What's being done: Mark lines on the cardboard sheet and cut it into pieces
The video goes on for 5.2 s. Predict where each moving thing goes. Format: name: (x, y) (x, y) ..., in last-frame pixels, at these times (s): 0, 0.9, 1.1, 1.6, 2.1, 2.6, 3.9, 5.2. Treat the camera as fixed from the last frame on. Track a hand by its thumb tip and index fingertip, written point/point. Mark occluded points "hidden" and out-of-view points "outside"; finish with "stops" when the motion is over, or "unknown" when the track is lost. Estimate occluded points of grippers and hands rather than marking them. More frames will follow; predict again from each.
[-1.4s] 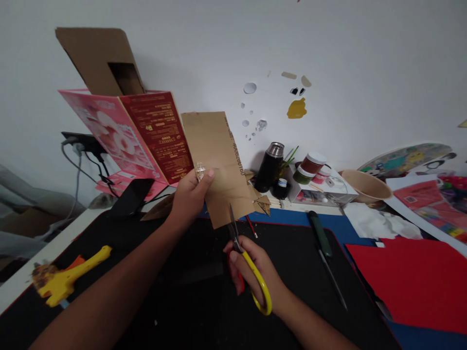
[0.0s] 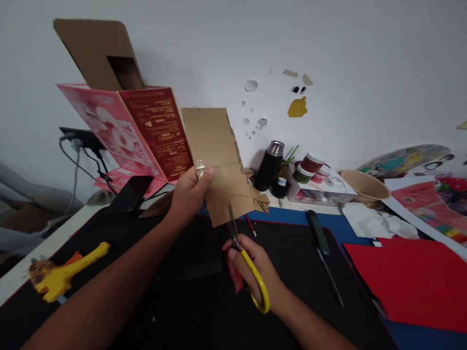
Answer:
brown cardboard sheet: (217, 165) (217, 167) (217, 168) (217, 167) (216, 167) (215, 164) (221, 172) (222, 174)
left hand: (213, 169)/(215, 176) (213, 171)/(213, 180) (213, 171)/(213, 180) (213, 172)/(212, 182) (212, 172)/(212, 182) (212, 171)/(212, 180) (218, 176)/(215, 186) (217, 177)/(216, 186)
right hand: (227, 248)/(222, 252) (226, 247)/(226, 255) (226, 248)/(228, 255) (228, 258)/(228, 256) (233, 257)/(231, 256) (226, 255)/(227, 255) (228, 250)/(232, 263) (227, 247)/(234, 263)

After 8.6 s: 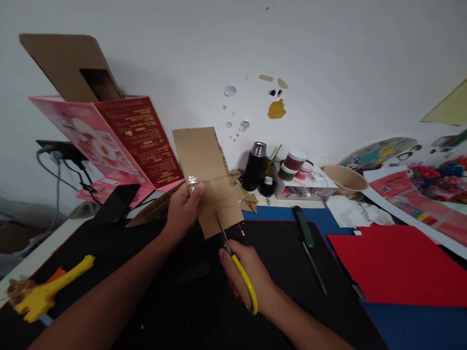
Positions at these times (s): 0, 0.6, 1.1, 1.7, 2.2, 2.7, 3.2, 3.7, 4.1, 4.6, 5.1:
right hand: (215, 251)/(223, 265) (216, 253)/(224, 267) (216, 254)/(221, 267) (209, 269)/(217, 266) (211, 264)/(216, 263) (214, 252)/(218, 265) (215, 248)/(225, 264) (215, 249)/(222, 263) (216, 249)/(223, 264) (216, 250)/(224, 265) (212, 254)/(219, 264)

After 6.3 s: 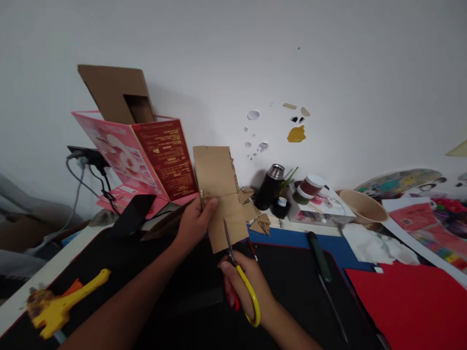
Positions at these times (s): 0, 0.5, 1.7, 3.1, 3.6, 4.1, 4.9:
right hand: (221, 260)/(220, 271) (220, 262)/(228, 277) unknown

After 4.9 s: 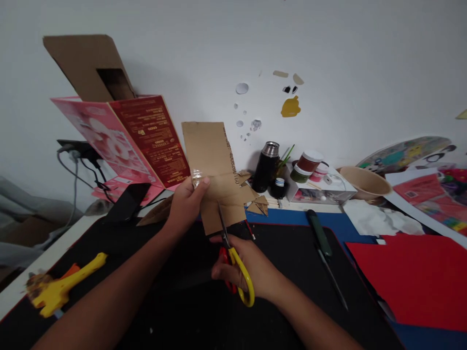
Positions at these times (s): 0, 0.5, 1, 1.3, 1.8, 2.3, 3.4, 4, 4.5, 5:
right hand: (203, 275)/(208, 243) (203, 278)/(208, 243) (210, 281)/(207, 241) (211, 285)/(207, 239) (210, 255)/(209, 241) (211, 252)/(209, 244) (211, 255)/(207, 247) (210, 255)/(210, 248) (211, 251)/(218, 258) (213, 247)/(223, 258)

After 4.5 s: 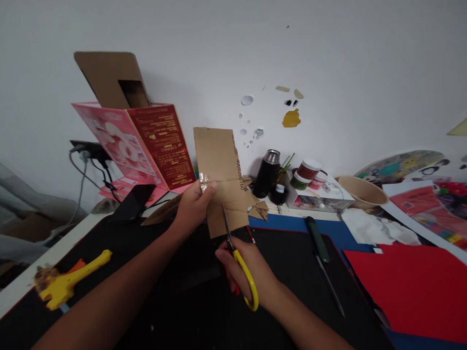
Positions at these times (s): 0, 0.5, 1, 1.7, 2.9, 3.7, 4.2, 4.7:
right hand: (213, 251)/(219, 259) (215, 247)/(223, 259) (215, 248)/(225, 260) (211, 255)/(216, 257) (216, 249)/(214, 253) (217, 248)/(221, 259) (217, 246)/(222, 259) (222, 247)/(224, 262)

